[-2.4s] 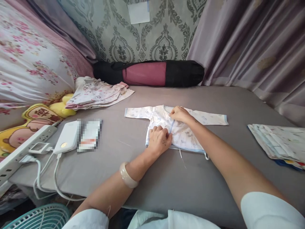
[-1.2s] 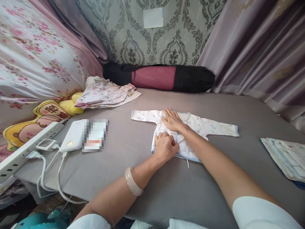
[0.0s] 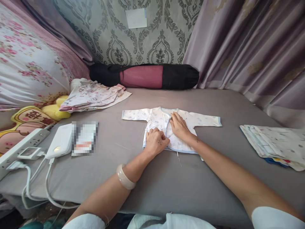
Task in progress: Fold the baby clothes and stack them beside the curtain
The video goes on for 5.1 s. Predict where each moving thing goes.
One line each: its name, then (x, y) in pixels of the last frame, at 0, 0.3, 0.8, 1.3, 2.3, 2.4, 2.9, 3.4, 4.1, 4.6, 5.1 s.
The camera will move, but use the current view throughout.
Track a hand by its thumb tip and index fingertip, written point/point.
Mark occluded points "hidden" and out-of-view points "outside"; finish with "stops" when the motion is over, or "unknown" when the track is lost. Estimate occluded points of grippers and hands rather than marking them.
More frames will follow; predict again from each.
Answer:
left hand: (166, 139)/(165, 142) (166, 138)/(164, 142) (164, 139)/(163, 142) (176, 143)/(175, 134) (174, 140)/(171, 132) (173, 140)/(171, 131) (173, 141)/(169, 129) (170, 137)/(165, 127) (171, 137)/(164, 127) (167, 135)/(164, 127) (162, 131)/(157, 124)
right hand: (171, 121)/(169, 115) (169, 136)/(168, 126) (191, 144)/(191, 133) (177, 135)/(176, 126) unknown

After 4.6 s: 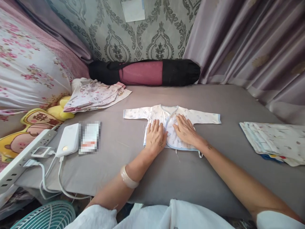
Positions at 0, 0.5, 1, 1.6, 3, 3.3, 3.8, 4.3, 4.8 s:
left hand: (166, 133)/(164, 125) (162, 129)/(157, 123) (144, 132)/(145, 133) (152, 133)/(150, 130) (185, 109)/(186, 111) (185, 109)/(186, 110) (185, 111)/(186, 108) (189, 121)/(186, 113) (193, 123)/(188, 112)
right hand: (174, 125)/(175, 116) (173, 132)/(175, 122) (178, 133)/(180, 124) (178, 133)/(180, 124) (184, 129)/(188, 121) (184, 129)/(188, 121) (184, 129)/(188, 121) (195, 123)/(190, 123) (217, 117)/(218, 117)

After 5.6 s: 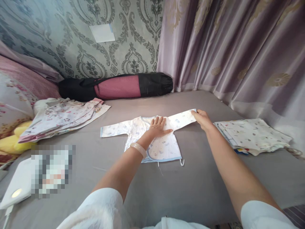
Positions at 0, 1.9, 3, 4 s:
left hand: (173, 130)/(166, 119) (153, 142)/(148, 132) (138, 136)/(143, 132) (148, 137)/(150, 134)
right hand: (192, 112)/(191, 115) (159, 117)/(159, 114) (143, 125)/(149, 119) (151, 125)/(154, 118)

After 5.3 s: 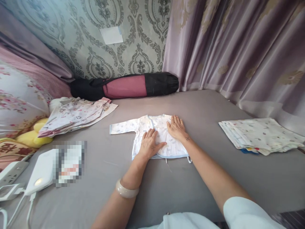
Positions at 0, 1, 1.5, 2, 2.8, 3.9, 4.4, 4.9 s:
left hand: (165, 143)/(158, 132) (138, 126)/(139, 125) (120, 128)/(118, 126) (116, 130)/(110, 130) unknown
right hand: (168, 122)/(173, 117) (149, 126)/(152, 119) (150, 126)/(152, 119) (143, 125)/(143, 118) (138, 127)/(140, 119) (148, 121)/(146, 115) (161, 116)/(158, 116) (161, 115)/(156, 116)

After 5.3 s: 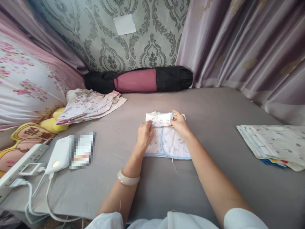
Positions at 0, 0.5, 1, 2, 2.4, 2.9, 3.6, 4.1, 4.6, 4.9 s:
left hand: (151, 126)/(154, 123) (155, 129)/(157, 124) (159, 121)/(160, 116) (157, 120)/(153, 115) (158, 119)/(154, 114) (158, 120)/(155, 115) (162, 124)/(162, 118) (162, 145)/(161, 134) (163, 148)/(161, 136) (163, 151)/(159, 137)
right hand: (171, 120)/(172, 110) (172, 120)/(171, 112) (163, 124)/(162, 117) (164, 123)/(167, 116) (168, 120)/(172, 114) (169, 120)/(174, 115) (166, 123)/(166, 117) (169, 142)/(168, 131) unknown

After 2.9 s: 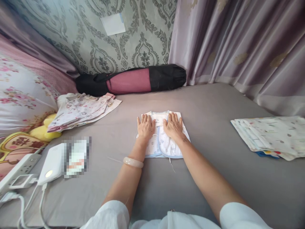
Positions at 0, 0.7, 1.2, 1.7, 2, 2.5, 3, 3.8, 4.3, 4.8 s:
white baby shirt with blue trim: (163, 134) (162, 133) (162, 134) (163, 133) (162, 133) (162, 134) (163, 134) (163, 134) (163, 127) (163, 122)
left hand: (154, 120)/(150, 115) (158, 123)/(157, 117) (159, 145)/(157, 134) (160, 148)/(158, 136) (160, 151)/(155, 137) (151, 145)/(148, 134) (138, 141)/(135, 137) (143, 149)/(144, 148) (141, 133)/(142, 131) (145, 128)/(145, 123)
right hand: (165, 120)/(169, 114) (162, 122)/(162, 116) (165, 142)/(164, 131) unknown

